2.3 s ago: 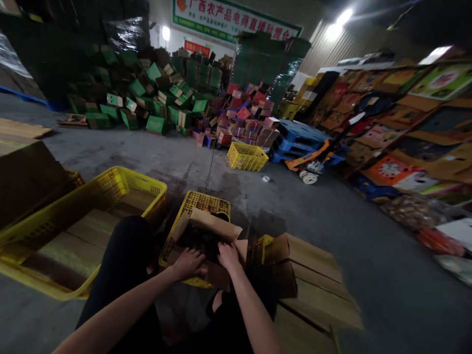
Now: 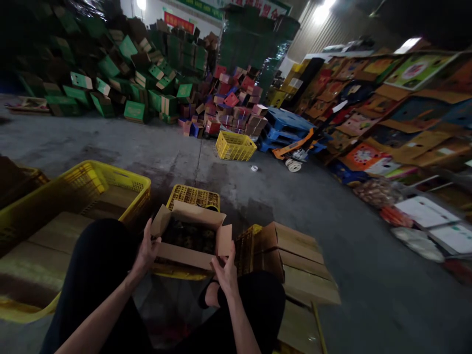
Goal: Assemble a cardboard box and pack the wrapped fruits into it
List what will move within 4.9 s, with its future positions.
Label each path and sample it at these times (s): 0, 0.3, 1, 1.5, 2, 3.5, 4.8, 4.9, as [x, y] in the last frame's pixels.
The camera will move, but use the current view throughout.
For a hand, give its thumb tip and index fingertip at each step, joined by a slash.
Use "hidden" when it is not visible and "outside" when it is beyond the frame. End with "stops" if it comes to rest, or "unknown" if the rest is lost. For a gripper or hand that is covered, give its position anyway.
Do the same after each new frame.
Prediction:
left hand: [160, 237]/[151, 220] [159, 236]/[153, 221] [159, 237]/[155, 222] [160, 238]/[159, 222] [162, 238]/[163, 223] [167, 237]/[170, 228] [170, 239]/[173, 230] [170, 239]/[173, 230]

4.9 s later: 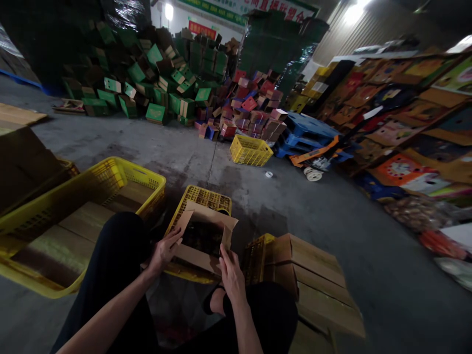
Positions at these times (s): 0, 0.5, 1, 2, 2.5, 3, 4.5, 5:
left hand: [181, 239]/[185, 231] [182, 242]/[185, 232] [181, 241]/[186, 236] [181, 242]/[185, 239] [185, 234]/[180, 241] [184, 229]/[186, 229] [186, 213]/[181, 223] [185, 219]/[182, 224]
right hand: [223, 259]/[221, 245] [220, 259]/[219, 245] [218, 259]/[217, 246] [216, 258]/[215, 248] [225, 248]/[220, 248] [231, 237]/[238, 227] [235, 241]/[233, 234] [235, 242]/[231, 235]

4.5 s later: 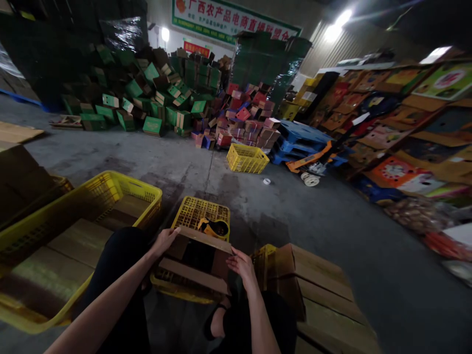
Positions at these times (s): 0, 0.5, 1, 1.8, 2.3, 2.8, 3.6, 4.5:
left hand: [181, 227]/[175, 238] [180, 234]/[177, 238] [179, 235]/[174, 230] [179, 236]/[177, 230] [180, 230]/[177, 226] [178, 239]/[178, 230] [176, 239]/[178, 225] [176, 239]/[177, 236]
right hand: [233, 255]/[230, 247] [233, 256]/[228, 249] [232, 262]/[228, 249] [228, 275]/[226, 259] [227, 267]/[225, 255] [228, 264]/[223, 250] stops

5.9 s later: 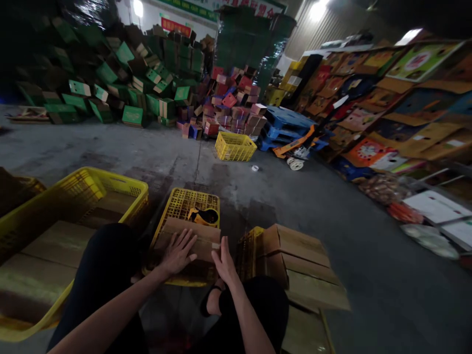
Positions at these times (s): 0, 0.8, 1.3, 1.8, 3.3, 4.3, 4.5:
left hand: [193, 253]/[196, 236] [200, 257]/[196, 234] [182, 234]/[178, 218] [170, 228]/[164, 218] [171, 225]/[168, 222] [193, 252]/[190, 230] [193, 252]/[190, 230]
right hand: [214, 251]/[220, 236] [212, 236]/[221, 238] [209, 231]/[219, 231] stops

